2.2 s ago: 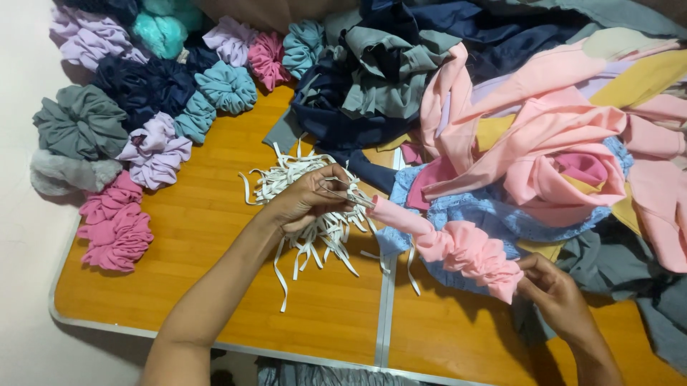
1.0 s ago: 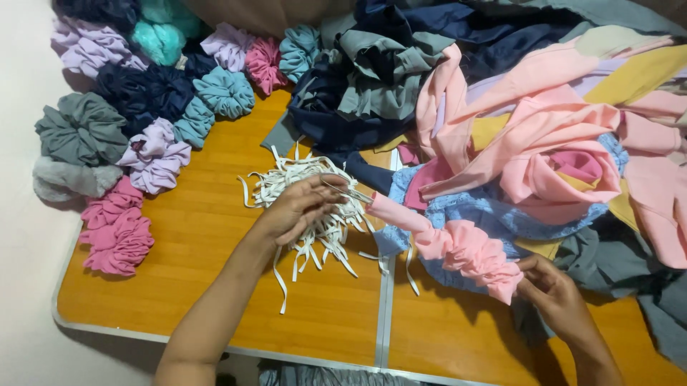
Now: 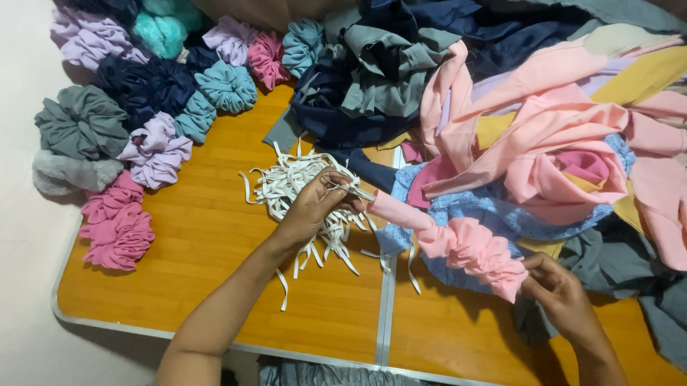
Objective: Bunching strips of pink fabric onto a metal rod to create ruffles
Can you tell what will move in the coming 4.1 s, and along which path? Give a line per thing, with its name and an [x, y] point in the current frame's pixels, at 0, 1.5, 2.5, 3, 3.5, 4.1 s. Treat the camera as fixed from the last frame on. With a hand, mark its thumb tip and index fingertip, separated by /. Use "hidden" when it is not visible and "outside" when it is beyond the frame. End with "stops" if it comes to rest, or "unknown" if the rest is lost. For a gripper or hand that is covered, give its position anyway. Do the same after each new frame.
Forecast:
light pink fabric tube: [458, 244] [476, 254] [468, 252] [468, 250] [468, 256] [463, 255]
thin metal rod with loop: [451, 239] [465, 249] [461, 248] [460, 246] [461, 253] [461, 254]
white elastic strip: [350, 188] [348, 201] [358, 204] [357, 198] [371, 217] [365, 220]
left hand: [345, 189]/[347, 184] [331, 192]/[327, 184] [346, 187]/[347, 187] [354, 198]/[355, 194] [363, 214]/[358, 211] [362, 221]/[360, 214]
right hand: [521, 279]/[521, 272] [541, 283]/[543, 280] [538, 284]/[535, 281] [536, 282]/[535, 279] [531, 285]/[530, 283] [524, 284]/[520, 282]

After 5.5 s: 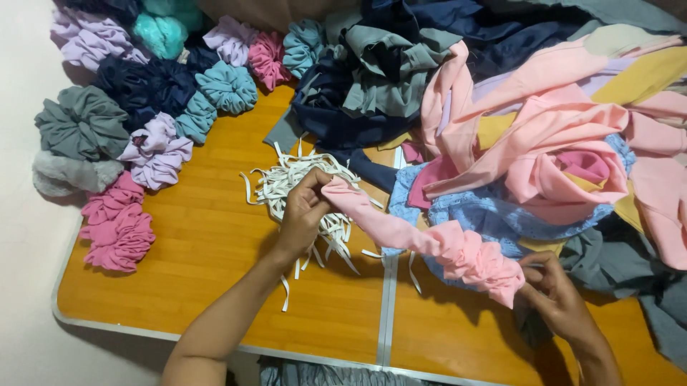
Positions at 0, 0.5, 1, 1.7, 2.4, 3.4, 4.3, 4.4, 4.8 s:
light pink fabric tube: [440, 243] [436, 240] [409, 253] [396, 213] [411, 226] [404, 246] [413, 226] [417, 228] [381, 215]
thin metal rod with loop: [488, 269] [498, 276] [460, 283] [487, 255] [513, 258] [484, 259] hidden hidden hidden
left hand: [337, 201]/[338, 192] [329, 190]/[325, 187] [369, 234]/[367, 234] [283, 159]/[272, 158] [274, 186]/[274, 184] [332, 256]/[328, 260] [369, 261]/[366, 256] [382, 253]/[384, 250] [289, 199]/[297, 196]
right hand: [521, 284]/[522, 268] [514, 285]/[512, 269] [448, 270]/[442, 260] [475, 248]/[472, 226] [502, 254]/[501, 240] [475, 255]/[466, 239] [473, 229]/[463, 212] [462, 229]/[452, 204] [499, 240]/[497, 225]

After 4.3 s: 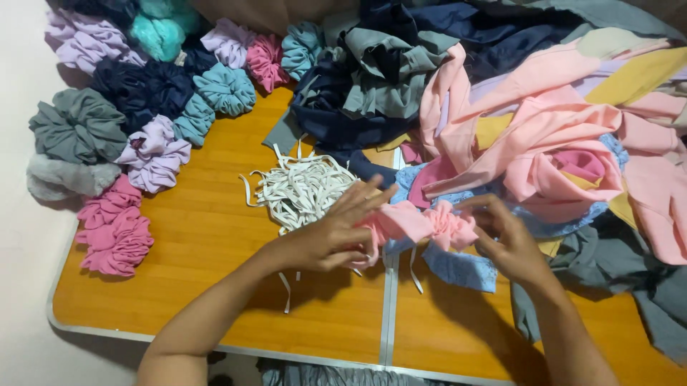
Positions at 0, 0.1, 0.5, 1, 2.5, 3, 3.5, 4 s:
light pink fabric tube: [413, 224] [418, 226] [382, 214] [409, 239] [404, 229] [411, 246] [393, 229] [403, 248]
left hand: [371, 259]/[369, 254] [383, 251]/[386, 248] [289, 199]/[298, 196] [386, 235]/[392, 233] [385, 265]/[383, 254] [399, 248]/[403, 245] [361, 229]/[361, 227] [399, 249]/[402, 246]
right hand: [472, 227]/[462, 210] [462, 227]/[452, 203] [498, 237]/[495, 223] [462, 231]/[455, 210] [451, 233]/[445, 215] [433, 232]/[428, 222] [428, 231]/[422, 218] [422, 232]/[414, 221]

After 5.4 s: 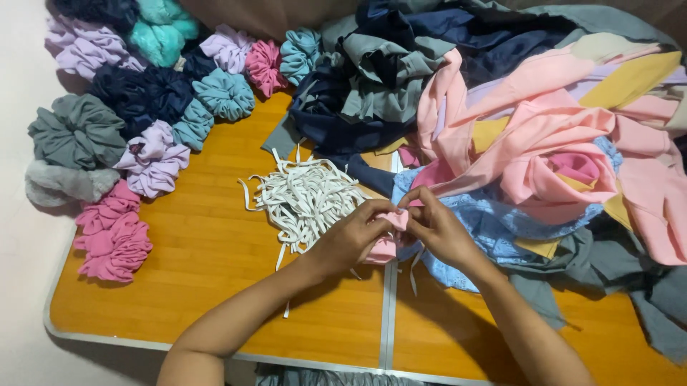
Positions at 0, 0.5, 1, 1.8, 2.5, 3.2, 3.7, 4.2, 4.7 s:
light pink fabric tube: [386, 234] [372, 232] [373, 220] [380, 199] [384, 208] [386, 218] [380, 222] [382, 223] [381, 217]
thin metal rod with loop: [440, 244] [462, 267] [476, 277] [500, 294] stops
white elastic strip: hidden [391, 225] [388, 215] [381, 194] [387, 196] [385, 192] [392, 177] [395, 184] [388, 179]
left hand: [391, 235]/[389, 233] [368, 228]/[370, 226] [376, 222]/[379, 213] [384, 191]/[389, 192] [394, 194]/[395, 197] [382, 195]/[391, 194] [393, 184]/[391, 175] [389, 187]/[391, 183] [390, 185]/[393, 176]
right hand: [398, 222]/[395, 206] [399, 220]/[397, 206] [383, 196]/[383, 191] [406, 178]/[396, 171] [404, 183]/[399, 181] [402, 174]/[403, 174] [402, 171]/[401, 172] [400, 176]/[395, 170] [399, 177]/[393, 170]

